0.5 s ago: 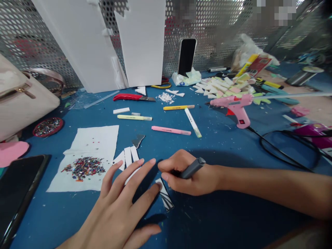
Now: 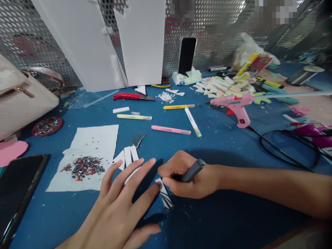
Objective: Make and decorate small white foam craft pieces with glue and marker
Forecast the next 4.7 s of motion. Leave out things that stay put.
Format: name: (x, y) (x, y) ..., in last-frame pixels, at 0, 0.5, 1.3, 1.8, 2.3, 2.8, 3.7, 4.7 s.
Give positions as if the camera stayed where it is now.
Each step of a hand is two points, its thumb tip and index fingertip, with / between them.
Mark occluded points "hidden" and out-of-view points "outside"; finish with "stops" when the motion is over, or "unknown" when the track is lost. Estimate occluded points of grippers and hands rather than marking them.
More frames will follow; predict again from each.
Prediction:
dark gray marker: (189, 174) (190, 177) (187, 164) (187, 164) (187, 163) (187, 164) (187, 166) (188, 170)
right hand: (164, 185)/(181, 183) (166, 191)/(184, 186) (160, 166)/(177, 168) (162, 166)/(178, 167) (163, 167)/(178, 167) (164, 168)/(178, 169) (163, 169)/(177, 171) (164, 178)/(180, 176)

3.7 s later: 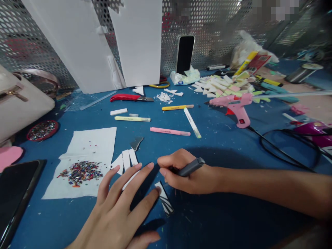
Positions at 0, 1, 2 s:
right hand: (162, 174)/(177, 175) (163, 183)/(179, 181) (163, 179)/(179, 178)

